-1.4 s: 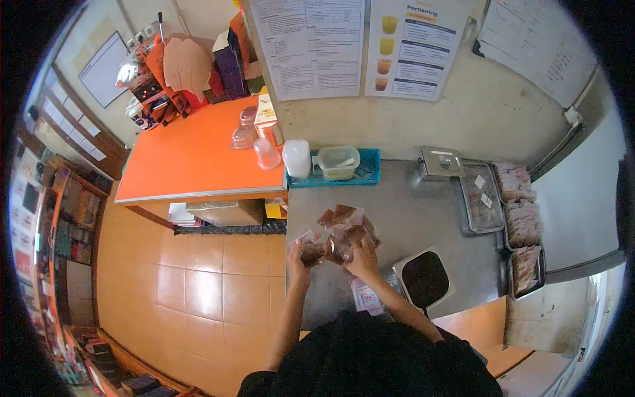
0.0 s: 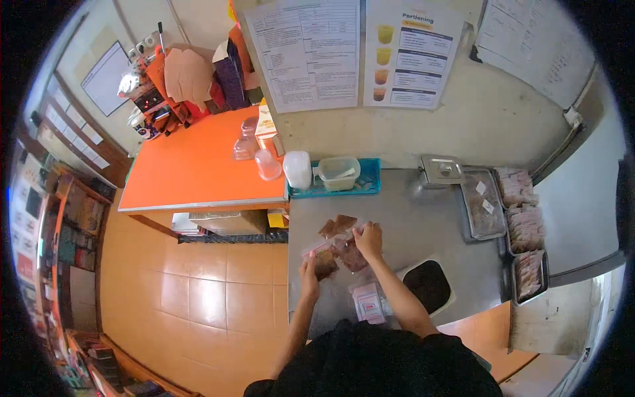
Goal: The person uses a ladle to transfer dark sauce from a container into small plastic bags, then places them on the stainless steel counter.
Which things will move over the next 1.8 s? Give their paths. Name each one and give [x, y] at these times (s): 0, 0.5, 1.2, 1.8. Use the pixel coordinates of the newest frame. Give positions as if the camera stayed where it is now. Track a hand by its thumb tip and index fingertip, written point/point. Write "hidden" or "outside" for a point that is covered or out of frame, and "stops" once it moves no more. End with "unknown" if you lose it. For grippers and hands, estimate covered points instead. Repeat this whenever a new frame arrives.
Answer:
bunch of small plastic sauce bags: [321, 261] [322, 261] [438, 308] [539, 298]
left hand: [308, 254]/[319, 254] [309, 254]/[321, 255] [433, 304]/[437, 302] [524, 306]/[526, 293]
right hand: [357, 227]/[362, 225] [334, 252]/[333, 250] [454, 303]/[460, 295] [543, 294]/[542, 290]

